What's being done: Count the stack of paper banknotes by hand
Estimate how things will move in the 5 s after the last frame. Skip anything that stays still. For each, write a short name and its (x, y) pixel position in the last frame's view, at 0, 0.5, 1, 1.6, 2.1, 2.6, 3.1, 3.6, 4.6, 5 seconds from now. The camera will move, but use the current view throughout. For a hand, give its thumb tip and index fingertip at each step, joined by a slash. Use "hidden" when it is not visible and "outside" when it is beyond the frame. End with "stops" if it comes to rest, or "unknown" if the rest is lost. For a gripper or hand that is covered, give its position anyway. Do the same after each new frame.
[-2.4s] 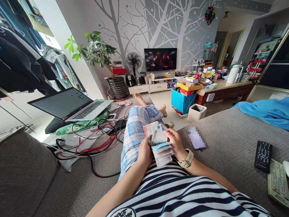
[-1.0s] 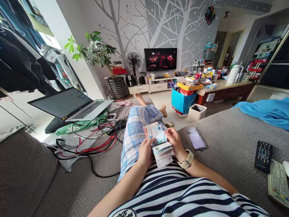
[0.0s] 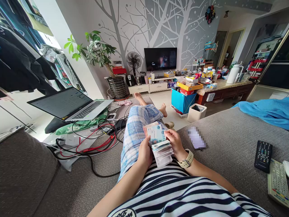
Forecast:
left hand: (152, 136)/(155, 133) (152, 136)/(155, 132) (153, 136)/(154, 135) (155, 137)/(155, 135) (152, 136)/(153, 137) (152, 136)/(154, 135) (152, 136)/(154, 135) (154, 137)/(155, 135) (151, 136)/(151, 142) (152, 137)/(154, 136)

